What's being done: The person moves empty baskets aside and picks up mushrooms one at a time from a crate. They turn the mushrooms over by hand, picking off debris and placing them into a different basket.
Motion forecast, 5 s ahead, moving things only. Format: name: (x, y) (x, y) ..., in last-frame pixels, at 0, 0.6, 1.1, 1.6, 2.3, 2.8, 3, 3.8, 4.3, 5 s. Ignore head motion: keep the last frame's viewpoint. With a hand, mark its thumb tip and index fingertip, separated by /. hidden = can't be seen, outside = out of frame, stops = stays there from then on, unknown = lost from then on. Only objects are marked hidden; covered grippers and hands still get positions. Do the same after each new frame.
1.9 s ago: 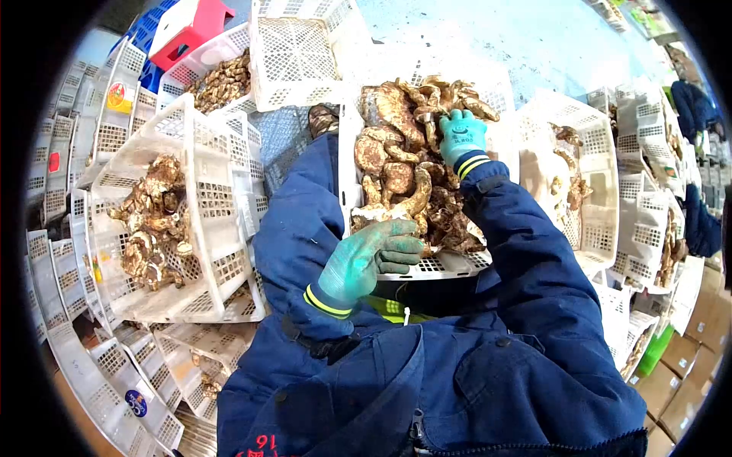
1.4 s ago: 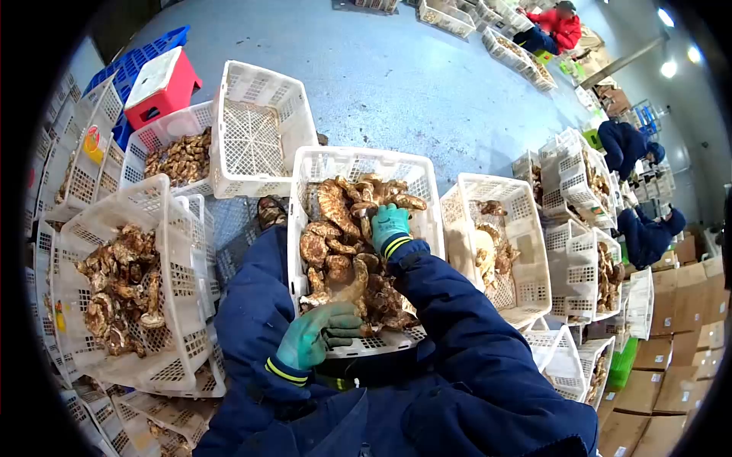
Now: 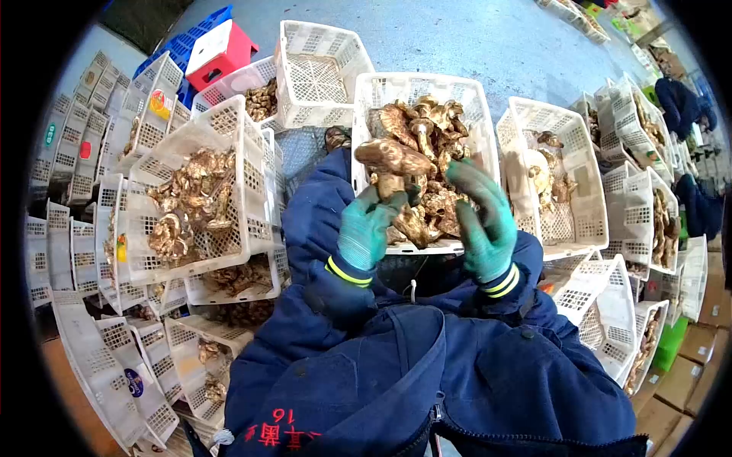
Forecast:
large mushroom with broad brown cap: (392, 166) (397, 169) (387, 157) (450, 187) (635, 302) (606, 322) (609, 325) (587, 205) hidden hidden
left hand: (385, 199)/(389, 182) (416, 225)/(421, 190) (410, 213)/(397, 193) (413, 224)/(406, 184) (419, 219)/(417, 184) (438, 223)/(436, 189) (437, 223)/(434, 189) (414, 218)/(410, 192) (416, 211)/(416, 190) (416, 211)/(415, 193)
right hand: (464, 205)/(458, 181) (413, 254)/(396, 240) (429, 214)/(425, 189) (435, 207)/(433, 184) (625, 316)/(627, 308) (598, 328)/(602, 318) (598, 329)/(602, 319) (583, 215)/(584, 214) (533, 180)/(538, 160) (576, 211)/(569, 209)

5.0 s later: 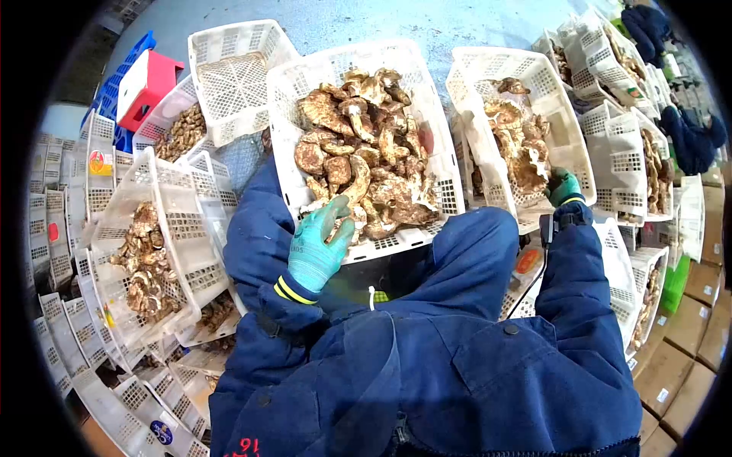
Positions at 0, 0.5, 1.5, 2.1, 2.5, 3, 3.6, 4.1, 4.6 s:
small brown-capped mushroom with pale stem: (357, 117) (355, 116) (359, 152) (557, 197) hidden hidden hidden hidden hidden
mushroom with white underside and thick stem: hidden hidden hidden hidden hidden (388, 129) (327, 186) (294, 218) (120, 254)
left hand: (348, 225)/(344, 202) (342, 222)/(337, 201) (353, 246)/(351, 237) (363, 254)/(358, 234) (365, 263)/(364, 247) (354, 248)/(351, 236) (339, 235)/(341, 216) (304, 250)/(310, 227) (123, 260)/(154, 214)
right hand: (554, 167)/(546, 165) (357, 125)/(367, 116) (366, 198)/(351, 183) (576, 213)/(566, 193) (637, 257)/(619, 227) (375, 149)/(392, 134) (370, 233)/(368, 201) (337, 273)/(336, 241) (387, 180)/(390, 167)

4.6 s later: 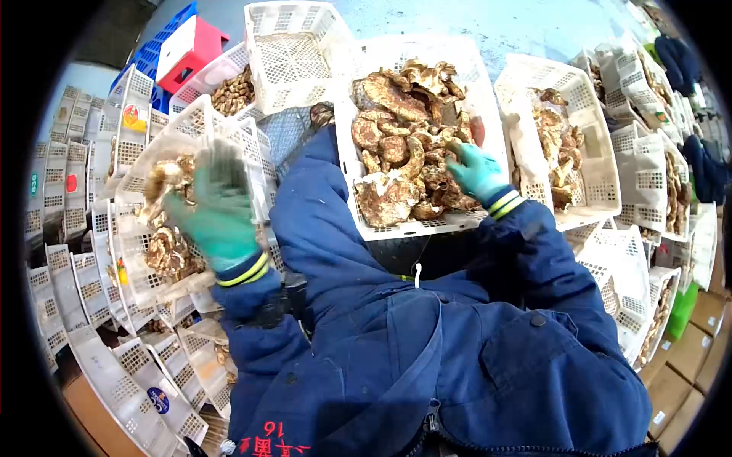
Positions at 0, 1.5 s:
large ragged mottled mushroom: (387, 198) (376, 156)
left hand: (169, 191)/(214, 150) (361, 186)/(374, 176)
right hand: (449, 160)/(451, 149) (442, 203)/(422, 196)

